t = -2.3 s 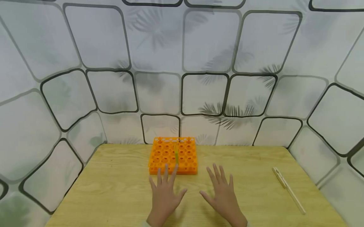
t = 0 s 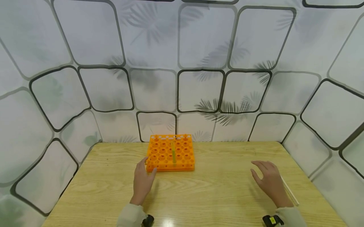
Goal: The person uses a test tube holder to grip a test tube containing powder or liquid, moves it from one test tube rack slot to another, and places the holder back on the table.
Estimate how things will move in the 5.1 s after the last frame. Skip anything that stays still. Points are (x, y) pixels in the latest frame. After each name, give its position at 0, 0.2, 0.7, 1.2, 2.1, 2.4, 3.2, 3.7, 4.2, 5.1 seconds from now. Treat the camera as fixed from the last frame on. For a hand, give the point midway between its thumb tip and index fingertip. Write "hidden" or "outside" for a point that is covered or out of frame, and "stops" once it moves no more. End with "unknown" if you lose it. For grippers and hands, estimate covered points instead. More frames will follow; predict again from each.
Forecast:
wooden test tube holder: (283, 181) (283, 181) (283, 181) (283, 181) (283, 181) (283, 181) (267, 167) stops
right hand: (251, 166) (254, 165) (263, 168) (268, 170) (270, 170) (270, 170) (269, 169) (270, 170) (271, 170) (275, 170)

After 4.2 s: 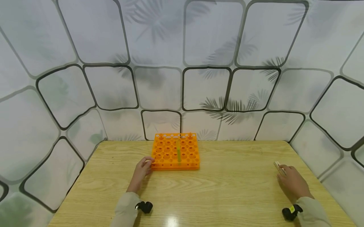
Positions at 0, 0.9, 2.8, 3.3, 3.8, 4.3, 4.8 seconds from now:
wooden test tube holder: (283, 172) (282, 171) hidden hidden (289, 173) (288, 168) (284, 162)

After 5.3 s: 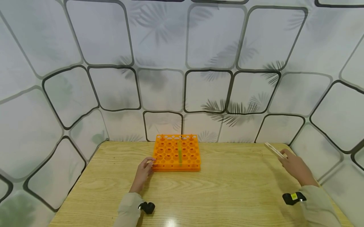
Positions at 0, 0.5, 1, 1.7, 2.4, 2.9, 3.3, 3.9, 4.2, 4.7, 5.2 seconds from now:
wooden test tube holder: (278, 153) (274, 151) (269, 147) (259, 140) (248, 137) (240, 133) (234, 130) (227, 125) (223, 124) (218, 122) (212, 121)
right hand: (277, 155) (272, 156) (270, 155) (258, 144) (249, 139) (243, 140) (241, 138) (233, 133) (228, 130) (224, 130) (220, 129)

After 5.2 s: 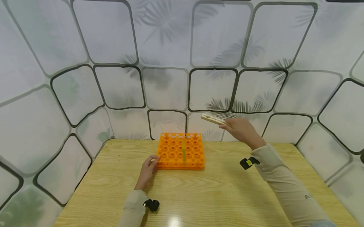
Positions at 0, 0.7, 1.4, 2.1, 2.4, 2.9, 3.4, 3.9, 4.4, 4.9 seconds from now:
wooden test tube holder: (217, 120) (209, 122) (204, 125) (198, 128) (196, 129) (193, 131) (192, 133) (192, 135) (192, 137) (192, 138)
right hand: (225, 128) (218, 129) (214, 130) (208, 132) (205, 134) (203, 136) (202, 138) (201, 140) (201, 142) (200, 144)

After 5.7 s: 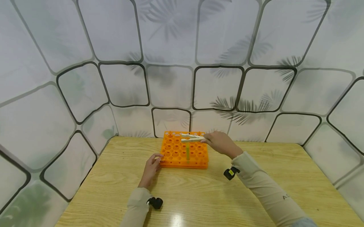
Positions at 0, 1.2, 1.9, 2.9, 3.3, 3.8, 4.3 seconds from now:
wooden test tube holder: (197, 138) (197, 142) (197, 144) (197, 149) stops
right hand: (205, 144) (205, 146) (205, 149) (204, 153) stops

